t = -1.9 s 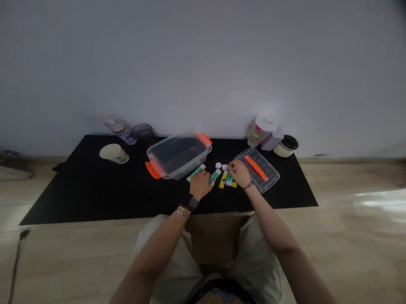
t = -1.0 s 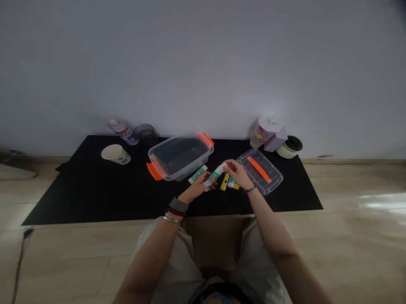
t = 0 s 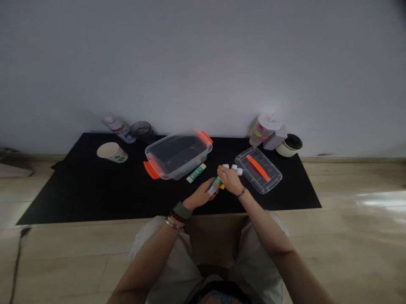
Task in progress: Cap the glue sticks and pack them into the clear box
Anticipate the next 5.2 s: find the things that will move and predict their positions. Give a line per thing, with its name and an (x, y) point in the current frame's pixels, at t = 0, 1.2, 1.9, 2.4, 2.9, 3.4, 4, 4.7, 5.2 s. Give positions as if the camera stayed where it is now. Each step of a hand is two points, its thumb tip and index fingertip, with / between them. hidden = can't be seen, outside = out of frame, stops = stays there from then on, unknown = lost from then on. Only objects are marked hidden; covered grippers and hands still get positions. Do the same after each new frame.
green and white glue stick: (216, 185) (216, 188) (216, 183) (200, 160) (192, 151) stops
green and white glue stick: (196, 173) (196, 173) (196, 173) (196, 173) (196, 173) (196, 173) (196, 173) (199, 170) (205, 173)
white glue stick cap: hidden hidden hidden (204, 150) (188, 143) hidden hidden (190, 147) (190, 147)
left hand: (221, 184)/(219, 188) (220, 182)/(222, 190) (222, 181)/(221, 186) (203, 162)/(202, 158) (195, 149)/(191, 150) unknown
right hand: (217, 171)/(220, 178) (218, 173)/(222, 181) (219, 170)/(221, 178) (228, 164)/(222, 163) (225, 166)/(222, 166) (225, 167)/(223, 170) (233, 160)/(233, 165) (233, 166)/(232, 167) (225, 168)/(225, 163)

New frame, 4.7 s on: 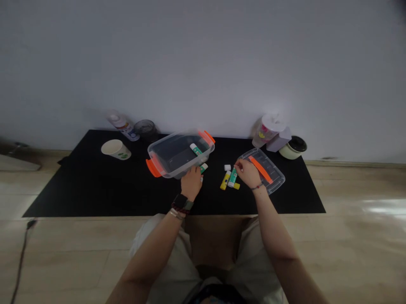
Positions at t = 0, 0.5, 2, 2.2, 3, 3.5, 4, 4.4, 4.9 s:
green and white glue stick: (201, 170) (207, 173) (214, 175) (214, 178) (217, 179) stops
left hand: (201, 175)/(201, 170) (205, 177)/(205, 174) (216, 174)/(218, 171) (216, 176)/(219, 176) (221, 179)/(222, 175) (221, 180)/(223, 184) (221, 181)/(224, 183) (221, 182)/(222, 175) (220, 183)/(221, 175)
right hand: (236, 167)/(235, 168) (227, 168)/(227, 164) (224, 166)/(222, 160) (222, 173)/(221, 167) (222, 166)/(223, 173) (220, 170)/(221, 177) (219, 170)/(221, 178) (222, 166)/(223, 174) (222, 168)/(222, 174)

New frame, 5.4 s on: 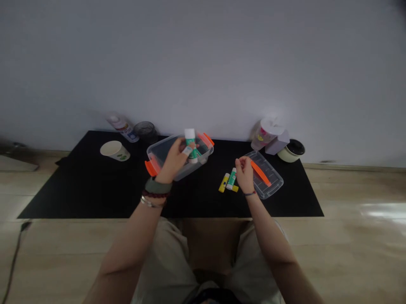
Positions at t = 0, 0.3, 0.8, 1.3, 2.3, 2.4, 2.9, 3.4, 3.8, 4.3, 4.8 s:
green and white glue stick: (191, 144) (191, 153) (194, 153) (196, 153) (192, 155) stops
green and white glue stick: (232, 178) (232, 178) (232, 178) (232, 178) (230, 179) (230, 178) (212, 181) (212, 178) (214, 178) (215, 177) (214, 185)
white glue stick cap: (190, 133) (191, 144) (193, 146) (195, 148) (189, 150) stops
white glue stick cap: (240, 174) (240, 174) (240, 174) (240, 174) (240, 174) (240, 174) (240, 174) (237, 174) (228, 169) (226, 166) (224, 176)
left hand: (197, 143)/(194, 142) (194, 152)/(190, 152) unknown
right hand: (237, 159)/(238, 163) (235, 161)/(235, 163) (234, 162)/(235, 164) (238, 161)/(238, 163) (229, 176)/(234, 170) (230, 175)/(234, 169) (217, 175)/(222, 174) (236, 178)/(240, 175) (225, 175)/(226, 168) (226, 169)/(227, 164) (222, 181)/(226, 175)

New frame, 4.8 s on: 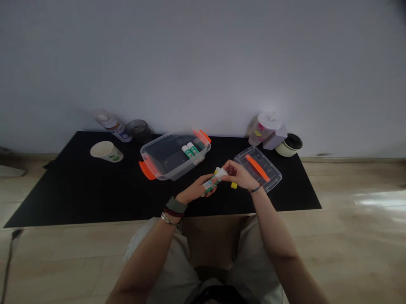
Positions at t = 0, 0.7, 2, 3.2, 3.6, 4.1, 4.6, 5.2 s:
green and white glue stick: (212, 183) (216, 183) (215, 184) (192, 157) (181, 152) (182, 154) stops
white glue stick cap: (222, 173) (221, 176) hidden (194, 143) (178, 141) hidden hidden (179, 151)
left hand: (219, 179)/(218, 186) (222, 182)/(222, 183) (221, 185)/(222, 185) (196, 153)/(197, 155) (183, 149)/(180, 150) unknown
right hand: (220, 179)/(224, 172) (220, 167)/(223, 176) (217, 171)/(219, 180) (232, 161)/(227, 163) (229, 162)/(226, 164) (225, 164)/(225, 167) (229, 161)/(231, 165) (230, 190)/(231, 182)

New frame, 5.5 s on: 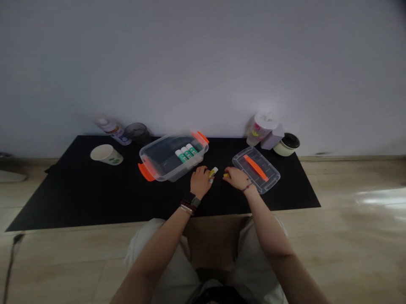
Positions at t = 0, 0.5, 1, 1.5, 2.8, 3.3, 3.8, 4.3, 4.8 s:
yellow glue stick: (212, 174) (218, 174) (215, 180) (214, 181) (213, 181) (214, 180) (174, 152) (174, 162) (176, 161)
yellow glue stick cap: (226, 176) (227, 164) (220, 175) hidden (216, 177) (195, 160) (171, 140) hidden hidden
left hand: (213, 177)/(212, 174) (221, 175)/(222, 175) (221, 179)/(222, 185) (218, 180)/(218, 179) (219, 180)/(220, 179) (217, 181)/(217, 176) (178, 148)/(173, 139) (177, 161)/(175, 148) (181, 161)/(177, 152)
right hand: (224, 178)/(225, 174) (223, 164)/(225, 164) (221, 168)/(223, 173) (217, 166)/(217, 173) (219, 166)/(220, 174) (215, 167)/(218, 171) (222, 163)/(221, 167) (219, 166)/(219, 169) (217, 168)/(218, 171)

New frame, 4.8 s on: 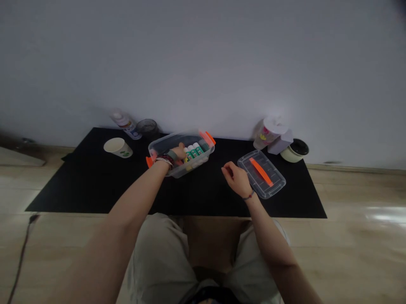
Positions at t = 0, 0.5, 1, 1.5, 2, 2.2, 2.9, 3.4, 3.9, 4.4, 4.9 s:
yellow glue stick: (185, 159) (201, 194) stops
clear box with orange latches: (181, 155) (181, 155) (182, 155) (183, 155) (215, 166) (221, 172) (223, 176) stops
clear lid with orange handle: (262, 173) (262, 173) (262, 173) (262, 173) (262, 173) (262, 173) (264, 174) (264, 175) (303, 164) (255, 162) (230, 169)
left hand: (187, 159)/(184, 150) (182, 149)/(185, 144) (153, 161)/(151, 162) unknown
right hand: (223, 169)/(223, 172) (224, 170)/(224, 172) (217, 148)/(217, 146) (212, 148)/(216, 152) unknown

